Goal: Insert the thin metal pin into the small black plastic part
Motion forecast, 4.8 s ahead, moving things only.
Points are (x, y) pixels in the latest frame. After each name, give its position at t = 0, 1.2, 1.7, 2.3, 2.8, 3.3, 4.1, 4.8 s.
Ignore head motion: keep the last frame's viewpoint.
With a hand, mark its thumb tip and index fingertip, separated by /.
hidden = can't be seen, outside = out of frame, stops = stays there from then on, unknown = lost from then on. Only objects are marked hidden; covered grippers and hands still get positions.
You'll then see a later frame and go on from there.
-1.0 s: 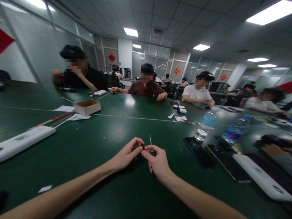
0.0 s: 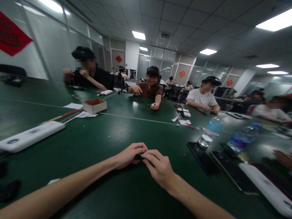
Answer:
small black plastic key fob shell: (139, 157) (145, 153) (143, 144) (145, 146) stops
small screwdriver with thin metal shaft: hidden (159, 150) (161, 150) (158, 155) (158, 156) (159, 156) (159, 153) (159, 156)
left hand: (147, 149)/(147, 153) (147, 145)/(149, 146) (143, 140)/(146, 142) (145, 143)/(148, 143) (148, 151)/(151, 144) (148, 151)/(150, 148) (148, 149)/(150, 144) (147, 151)/(149, 147)
right hand: (147, 162)/(141, 156) (151, 152)/(154, 149) (161, 153)/(156, 145) (159, 157)/(155, 155) (159, 159)/(158, 157) (160, 159)/(157, 158) (161, 155)/(157, 152) (160, 158)/(156, 155)

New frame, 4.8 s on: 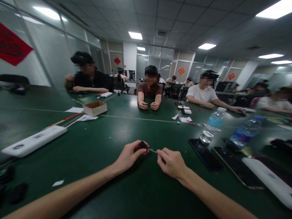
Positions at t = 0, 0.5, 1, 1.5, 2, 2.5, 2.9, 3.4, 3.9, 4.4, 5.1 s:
small black plastic key fob shell: (143, 146) (144, 146) (140, 146) (138, 148) (138, 149) (137, 149) (138, 148) (137, 150) (136, 151) (137, 151) (137, 149)
small screwdriver with thin metal shaft: (159, 154) (156, 151) (154, 151) (152, 153) (152, 156) (152, 155) (152, 154) (152, 157) (152, 158) (151, 159) (153, 155)
left hand: (146, 149)/(149, 146) (144, 145)/(148, 139) (141, 142)/(147, 139) (138, 139)/(146, 146) (137, 140)/(145, 151) (137, 139)/(145, 148) (138, 139)/(145, 146) (137, 140)/(145, 150) (138, 140)/(144, 152) (138, 138)/(144, 151) (136, 137)/(145, 147)
right hand: (160, 156)/(157, 153) (159, 154)/(155, 149) (156, 156)/(152, 149) (155, 159)/(150, 151) (155, 163)/(150, 154) (155, 161)/(150, 152) (155, 160)/(151, 151) (156, 163)/(150, 155) (156, 164)/(150, 156) (155, 164)/(148, 156) (155, 161)/(150, 153)

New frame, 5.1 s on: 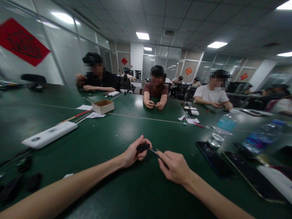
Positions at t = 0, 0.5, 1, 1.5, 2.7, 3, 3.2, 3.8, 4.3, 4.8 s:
small black plastic key fob shell: (143, 148) (144, 148) (151, 154) (156, 146) (156, 150) stops
small screwdriver with thin metal shaft: (159, 156) (161, 157) (164, 151) (168, 147) stops
left hand: (143, 136)/(151, 147) (144, 136)/(153, 149) (151, 144)/(154, 149) (152, 146)/(152, 143) (153, 149)/(151, 149) (153, 149)/(151, 148) (153, 149)/(151, 148) (154, 150)/(151, 149) (154, 150)/(150, 149) (151, 146)/(152, 145)
right hand: (161, 161)/(156, 153) (162, 161)/(159, 156) (158, 158)/(158, 155) (163, 149)/(162, 148) (162, 151)/(162, 151) stops

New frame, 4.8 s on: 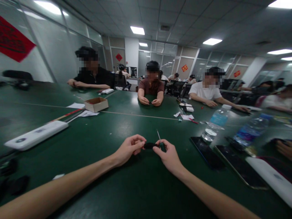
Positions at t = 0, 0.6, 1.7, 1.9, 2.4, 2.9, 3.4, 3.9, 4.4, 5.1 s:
small black plastic key fob shell: (150, 146) (150, 150) (149, 152) (149, 152) (149, 149) (141, 143) (135, 142) (138, 142) stops
small screwdriver with thin metal shaft: (161, 144) (159, 145) (159, 145) (159, 145) (160, 144) (162, 143) (155, 150) (156, 151) (154, 148) (155, 148)
left hand: (145, 142)/(146, 142) (148, 152)/(153, 146) (149, 160)/(152, 147) (149, 160)/(152, 148) (148, 148)/(150, 143) (142, 139)/(142, 140) (139, 136)/(139, 141) (140, 136)/(140, 142) stops
right hand: (155, 147)/(157, 147) (153, 152)/(154, 148) (154, 154)/(153, 146) (153, 154)/(153, 146) (153, 152)/(154, 144) (159, 145)/(158, 144) (157, 153)/(153, 152) (156, 153)/(154, 150) (155, 152)/(152, 147) (155, 151)/(153, 147)

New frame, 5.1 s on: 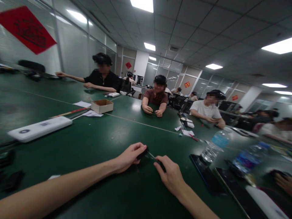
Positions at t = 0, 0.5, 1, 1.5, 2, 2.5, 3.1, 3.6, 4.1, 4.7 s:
small black plastic key fob shell: (142, 153) (142, 157) (138, 161) (140, 159) (140, 156) (140, 158) (140, 157) (143, 155) (142, 159) (140, 161)
small screwdriver with thin metal shaft: (157, 161) (157, 163) (156, 168) (148, 178) (156, 163) (155, 165) (155, 164) (157, 162) (157, 165) (155, 168)
left hand: (146, 146)/(145, 151) (147, 149)/(146, 153) (148, 153)/(146, 158) (148, 151)/(146, 156) (146, 146)/(146, 153) (146, 149)/(145, 155) (146, 149)/(145, 155) (148, 149)/(148, 152) (149, 153)/(147, 155) (148, 155)/(146, 158)
right hand: (157, 165)/(155, 160) (157, 168)/(154, 162) (157, 173)/(152, 166) (153, 180)/(148, 173) (157, 167)/(153, 161) (156, 169)/(152, 162) (157, 169)/(152, 161) (157, 168)/(155, 159) (158, 171)/(154, 163) (157, 174)/(152, 167)

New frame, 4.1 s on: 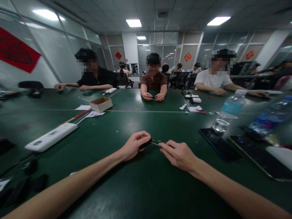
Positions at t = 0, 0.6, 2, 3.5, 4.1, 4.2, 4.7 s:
small black plastic key fob shell: (145, 144) (142, 147) (143, 142) (144, 144) (142, 149) (142, 150) (142, 144)
left hand: (150, 137)/(150, 139) (150, 140)/(149, 143) (147, 133)/(148, 136) (148, 135)/(149, 140) (150, 141)/(148, 145) (150, 141)/(148, 145) (148, 134)/(148, 139)

